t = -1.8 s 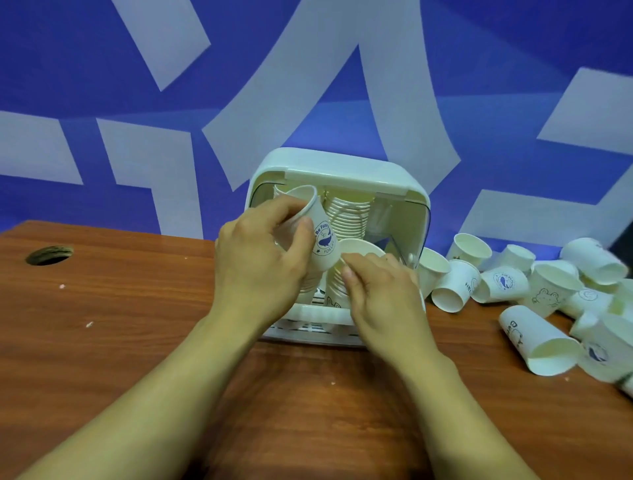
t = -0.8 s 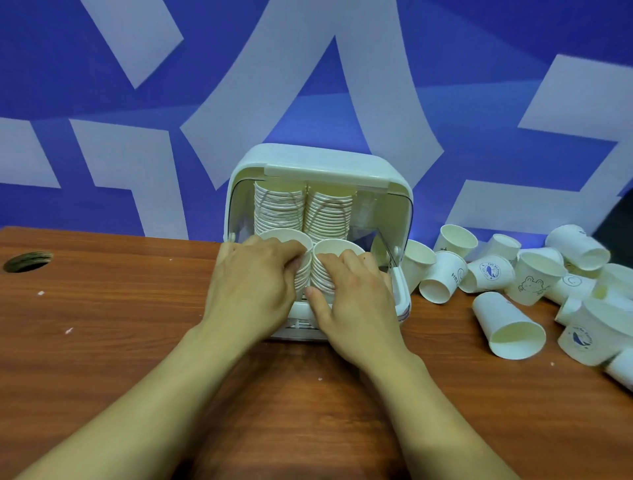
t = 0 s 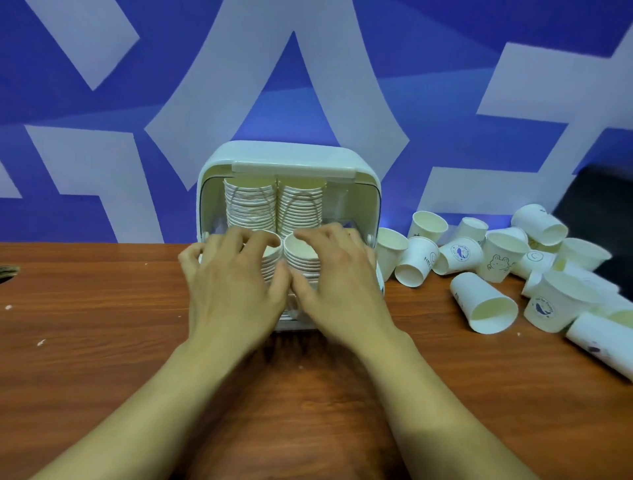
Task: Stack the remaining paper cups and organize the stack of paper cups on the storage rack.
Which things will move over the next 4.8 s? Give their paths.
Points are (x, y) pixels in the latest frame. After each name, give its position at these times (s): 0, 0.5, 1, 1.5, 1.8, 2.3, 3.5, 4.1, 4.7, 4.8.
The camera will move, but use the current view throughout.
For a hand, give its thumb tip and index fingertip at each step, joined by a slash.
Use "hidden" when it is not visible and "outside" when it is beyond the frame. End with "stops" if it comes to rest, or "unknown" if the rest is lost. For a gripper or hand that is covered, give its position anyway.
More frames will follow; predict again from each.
white HELLO smiley paper cup: (415, 262) (415, 262) (415, 262) (432, 251) (438, 259) (454, 293) (385, 285) (341, 254) (237, 191) (233, 189)
white Bear paper cup: (483, 303) (483, 303) (483, 303) (483, 303) (483, 303) (500, 298) (456, 314) (443, 299) (333, 179) (324, 194)
left hand: (285, 260)/(279, 247) (353, 320)/(354, 303) (490, 327)/(497, 307) (452, 270)/(445, 250) (455, 285)/(452, 255) (484, 308)/(466, 270) (400, 303)/(390, 300) (344, 265)/(338, 269) (232, 182)/(232, 194) (229, 180)/(229, 192)
right hand: (289, 266)/(293, 234) (470, 314)/(466, 294) (487, 325)/(495, 293) (468, 327)/(488, 281) (468, 328)/(488, 284) (476, 342)/(477, 307) (476, 333)/(467, 310) (466, 322)/(472, 282) (342, 196)/(351, 143) (335, 208)/(338, 163)

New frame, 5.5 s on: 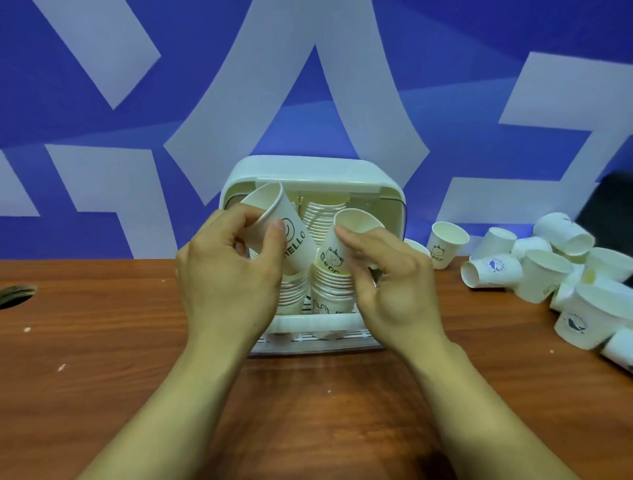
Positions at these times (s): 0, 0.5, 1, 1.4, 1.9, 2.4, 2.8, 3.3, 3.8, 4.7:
white HELLO smiley paper cup: (280, 228) (285, 234) (284, 235) (274, 234) (274, 243) (284, 261) stops
white Bear paper cup: (348, 242) (349, 244) (344, 260) (340, 258) stops
left hand: (279, 217)/(277, 229) (287, 227)/(284, 240) (286, 230)/(284, 242) (282, 233)/(278, 239) (290, 253)/(284, 269) (322, 279)/(291, 285) (317, 282)/(293, 280) (320, 269)/(311, 261) (390, 326)/(381, 310) (444, 286)/(434, 262)
right hand: (352, 255)/(339, 226) (354, 264)/(325, 229) (328, 284)/(313, 252) (322, 290)/(314, 252) (321, 290)/(316, 252) (320, 292)/(316, 252) (318, 298)/(312, 255) (328, 286)/(320, 237) (465, 332)/(467, 291) (504, 332)/(510, 299)

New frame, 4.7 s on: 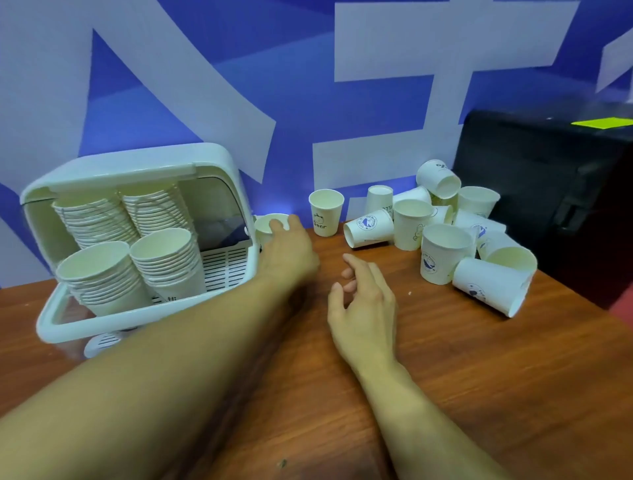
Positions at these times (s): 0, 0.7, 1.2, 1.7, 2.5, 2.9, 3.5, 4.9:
white paper cup with black lettering: (270, 231) hidden hidden (350, 277) (266, 270) (121, 257) outside (62, 245)
white paper cup with blue logo: (491, 286) (491, 286) (490, 275) (476, 245) (352, 245) (326, 252) (172, 194) (164, 244)

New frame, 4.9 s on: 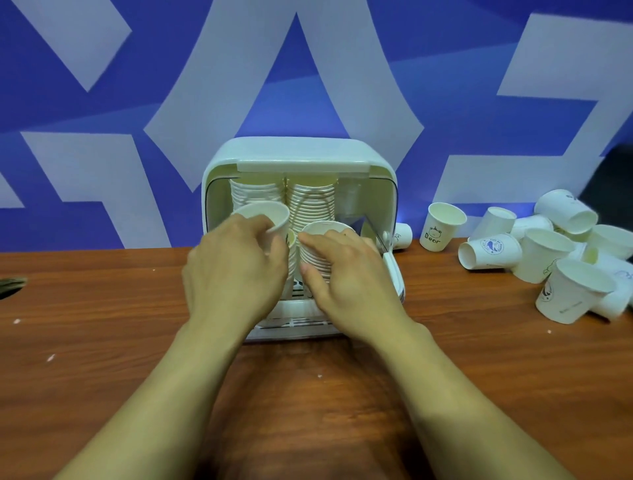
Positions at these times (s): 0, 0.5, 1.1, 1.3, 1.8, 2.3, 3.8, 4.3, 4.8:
white paper cup with black lettering: (264, 228) (273, 241) (280, 241) stops
white Bear paper cup: (441, 227) (441, 227) (441, 227) (441, 227) (441, 227) (444, 222) (463, 217) (487, 153) (341, 167)
white Hi cartoon paper cup: (402, 236) (402, 236) (402, 236) (402, 236) (402, 236) (402, 236) (425, 230) (410, 175) (233, 152)
left hand: (273, 227)/(267, 238) (299, 257)/(278, 255) (301, 231)/(290, 213) (335, 236)/(331, 223) (490, 308)/(486, 292) (455, 310)/(449, 287) (455, 250)/(449, 242) (432, 208)/(453, 164) (241, 140)/(242, 135)
right hand: (304, 263)/(299, 237) (305, 266)/(300, 235) (313, 254)/(317, 217) (343, 229)/(345, 202) (462, 244)/(462, 229) (425, 261)/(424, 242) (460, 236)/(453, 234) (488, 179)/(474, 177) (353, 166)/(366, 177)

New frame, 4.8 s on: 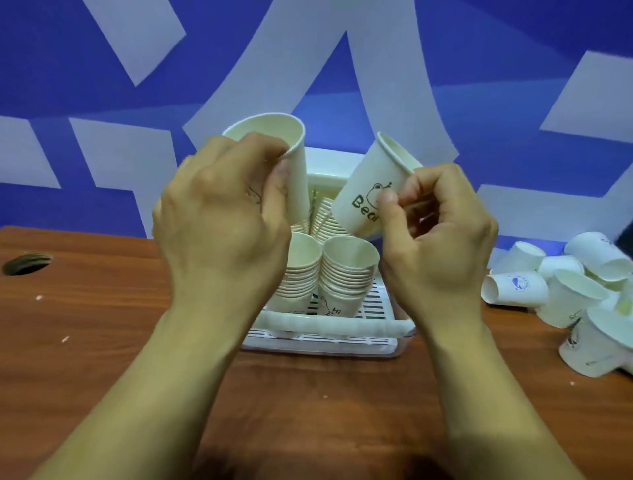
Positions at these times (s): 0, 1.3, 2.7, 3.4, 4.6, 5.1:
white Bear paper cup: (376, 188) (351, 242) (351, 251) (334, 249) stops
white Hi cartoon paper cup: (272, 163) (303, 209) (305, 248) (296, 245) hidden hidden
left hand: (284, 154)/(285, 149) (312, 200)/(312, 201) (308, 252)/(311, 254) (290, 257)/(284, 257) (553, 327)/(548, 310) (520, 304)/(541, 280)
right hand: (390, 190)/(404, 203) (337, 245)/(347, 264) (336, 252)/(366, 288) (324, 255)/(337, 268) (589, 360)/(600, 339) unknown

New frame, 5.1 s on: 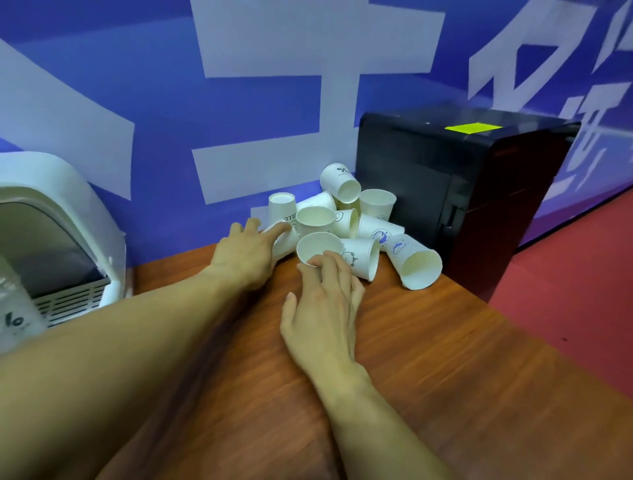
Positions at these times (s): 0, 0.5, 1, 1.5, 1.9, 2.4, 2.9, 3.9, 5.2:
white paper cup with blue whale logo: (281, 240) (260, 276) (143, 303) outside outside outside outside outside outside
white paper cup with blue whale logo: (314, 262) (303, 261) (215, 281) outside outside outside outside outside outside
left hand: (272, 254)/(284, 223) (271, 261)/(259, 248) (153, 321)/(154, 318) outside outside outside outside outside outside

